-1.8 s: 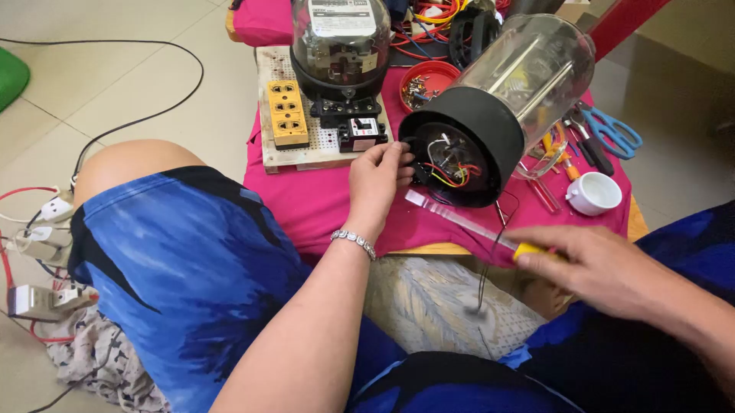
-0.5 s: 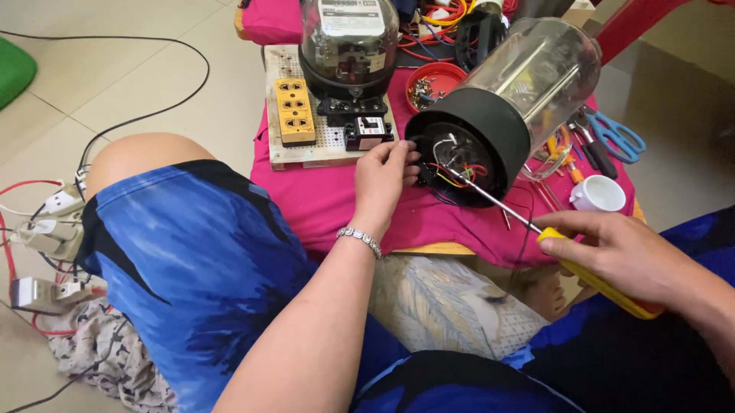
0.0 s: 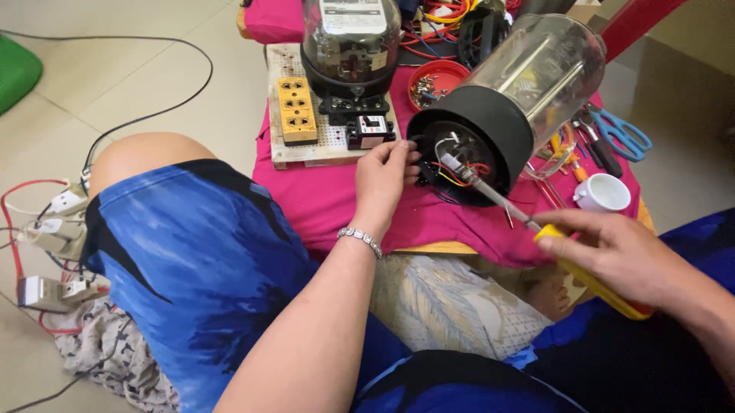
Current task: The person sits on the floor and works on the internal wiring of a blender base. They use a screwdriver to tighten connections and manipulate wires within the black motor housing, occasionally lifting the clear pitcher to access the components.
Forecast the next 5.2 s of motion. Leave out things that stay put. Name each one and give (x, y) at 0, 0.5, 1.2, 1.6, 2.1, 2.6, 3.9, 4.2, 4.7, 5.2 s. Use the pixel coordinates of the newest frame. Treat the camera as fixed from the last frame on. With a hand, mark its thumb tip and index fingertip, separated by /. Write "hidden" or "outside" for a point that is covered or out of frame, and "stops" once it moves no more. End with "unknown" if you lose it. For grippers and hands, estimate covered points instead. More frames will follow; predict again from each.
blender with clear pitcher and black base: (511, 107) (510, 105) (500, 107) (495, 105) (498, 104) stops
yellow-handled screwdriver: (549, 235) (553, 274) (513, 214) (507, 212) stops
left hand: (405, 144)/(415, 144) (428, 152)/(429, 150) (432, 161)/(427, 160) (450, 161)/(441, 164) (448, 159)/(440, 176) (449, 156)/(441, 177) (448, 154)/(438, 165) (450, 160)/(441, 160) (452, 157)/(440, 166) (452, 154)/(440, 172)
right hand: (543, 244)/(529, 225) (548, 290)/(529, 280) (511, 228)/(514, 199) (555, 189)/(535, 177) (542, 165)/(542, 148) (529, 173)/(531, 152) (516, 180)/(523, 158) (517, 182)/(522, 163) (516, 187)/(519, 165) (518, 191)/(516, 170)

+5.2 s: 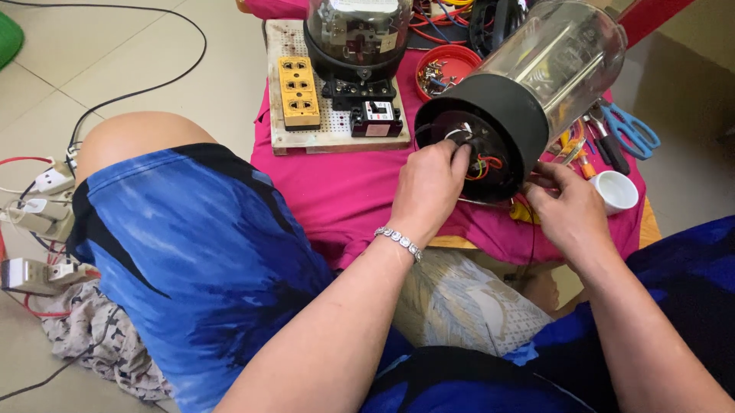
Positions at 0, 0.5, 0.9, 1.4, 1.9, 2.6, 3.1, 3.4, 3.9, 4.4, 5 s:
blender with clear pitcher and black base: (523, 98) (523, 98) (528, 95) (538, 78) (573, 78) (489, 112) (392, 90) (388, 93) (401, 96) (435, 114) (447, 123)
red bowl of screws: (448, 71) (448, 71) (448, 71) (448, 71) (448, 71) (448, 71) (448, 71) (460, 86) (489, 79) (622, 119) (621, 113)
left hand: (468, 149)/(454, 167) (467, 159)/(458, 158) (440, 118)/(433, 123) (487, 84)/(458, 70) (543, 130)/(495, 84) (453, 111)/(426, 138) (316, 92)/(354, 111) (304, 84)/(354, 103) (319, 84)/(358, 102) (356, 115)/(408, 124) (374, 128)/(416, 131)
right hand: (533, 189)/(530, 167) (530, 189)/(529, 172) (567, 135)/(548, 138) (597, 82)/(546, 102) (632, 73)/(559, 78) (564, 88)/(496, 90) (517, 95)/(508, 106) (468, 100)/(467, 121) (518, 100)/(512, 126) (623, 162)/(607, 160) (609, 135)/(629, 152)

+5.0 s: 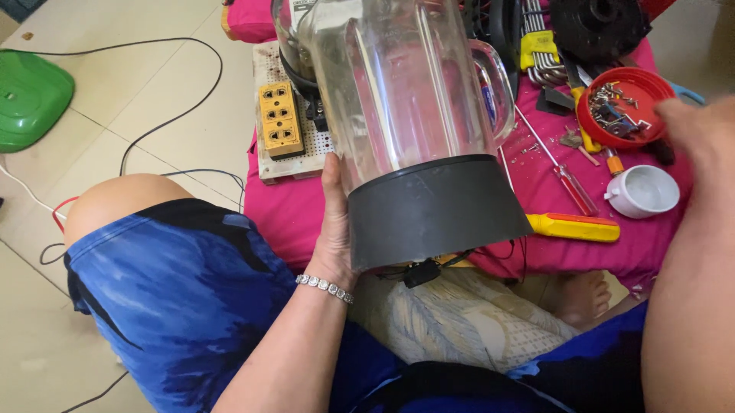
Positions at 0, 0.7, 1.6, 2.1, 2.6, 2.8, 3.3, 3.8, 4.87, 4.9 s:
blender with clear pitcher and black base: (416, 138) (416, 136) (417, 135) (425, 140) (430, 139) (431, 138) (454, 138) (500, 92) (501, 53) (501, 52)
left hand: (330, 157)/(389, 146) (334, 154)/(392, 141) (334, 155)/(395, 149) (342, 156)/(399, 136) (350, 156)/(405, 139) (353, 156)/(408, 148) (379, 134)/(436, 157) (407, 49)/(483, 93) (386, 31)/(466, 24) (385, 29)/(465, 24)
right hand: (657, 103)/(686, 122) (532, 146)/(541, 138) (525, 122)/(522, 123) (655, 85)/(639, 78) (532, 124)/(527, 113) (531, 117)/(531, 112) (575, 85)/(577, 78) (556, 75)/(538, 77) (619, 66)/(560, 75) (623, 69)/(567, 72)

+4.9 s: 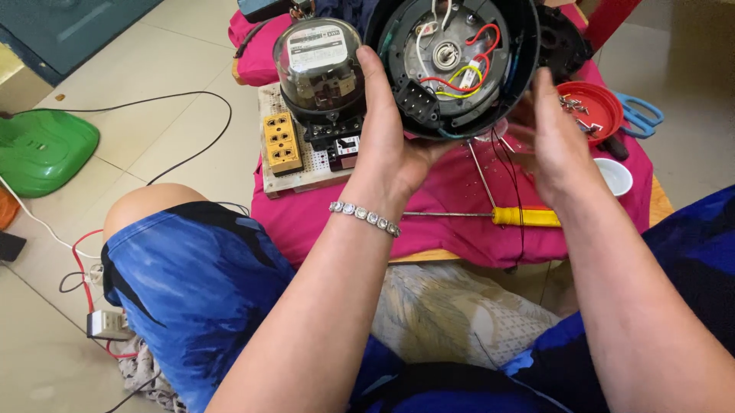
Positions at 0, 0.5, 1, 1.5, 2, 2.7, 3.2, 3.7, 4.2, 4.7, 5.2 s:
blender with clear pitcher and black base: (454, 67) (447, 67) (445, 69) (448, 83) (444, 92) (447, 95) (450, 95) (450, 99) (447, 96) (435, 106) (456, 109)
left hand: (358, 49)/(424, 48) (351, 53)/(407, 47) (351, 57)/(392, 46) (357, 80)/(390, 64) (359, 90)/(392, 72) (358, 90)/(414, 76) (418, 96)/(401, 74) (413, 99)/(384, 69) (410, 90)/(370, 35) (389, 102)/(358, 47) (414, 104)/(395, 46)
right hand: (547, 71)/(516, 84) (516, 38)/(514, 30) (499, 57)/(500, 50) (483, 59)/(476, 22) (433, 75)/(439, 56) (444, 78)/(471, 46) (452, 82)/(469, 39) (455, 90)/(474, 35) (444, 89)/(463, 35) (497, 47)/(515, 22) (546, 37)/(503, 36)

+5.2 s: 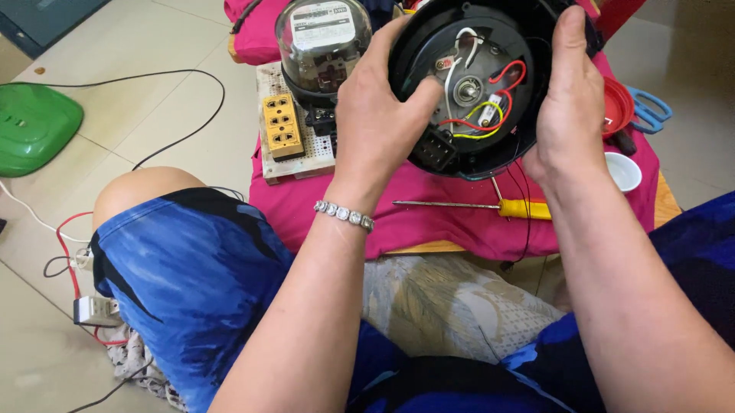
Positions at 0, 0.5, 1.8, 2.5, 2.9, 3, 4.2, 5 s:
blender with clear pitcher and black base: (473, 89) (461, 63) (477, 57) (474, 80) (478, 92) (478, 93) (460, 91) (480, 92)
red-handled screwdriver: (536, 152) (536, 152) (536, 152) (524, 158) hidden hidden (540, 142) (631, 222)
left hand: (430, 81)/(412, 19) (410, 55)/outside (430, 55)/outside (430, 88)/(407, 21) (449, 110)/(407, 54) (452, 115)/(403, 60) (432, 114)/(390, 60) (466, 119)/(413, 67)
right hand: (577, 12)/(525, 13) (584, 42)/(528, 45) (593, 77)/(538, 78) (515, 151)/(513, 153) (508, 132)/(496, 139) (508, 131)/(497, 139) (533, 133)/(525, 138) (586, 222)/(580, 196)

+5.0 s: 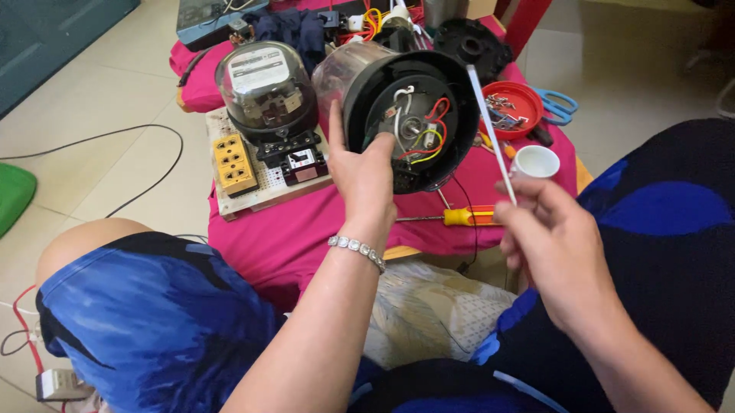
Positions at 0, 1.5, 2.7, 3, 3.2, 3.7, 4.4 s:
blender with clear pitcher and black base: (396, 112) (406, 117) (409, 122) (410, 123) (409, 122) stops
red-handled screwdriver: (512, 201) (498, 233) (508, 245) (511, 247) (510, 249) (508, 256) (514, 247)
left hand: (387, 136)/(336, 98) (404, 148)/(351, 108) (413, 165)/(362, 119) stops
right hand: (502, 210)/(495, 189) (516, 221)/(501, 231) (514, 226)/(510, 251) (515, 226)/(499, 227) (510, 230)/(488, 222) (500, 236)/(460, 218) (523, 232)/(494, 233)

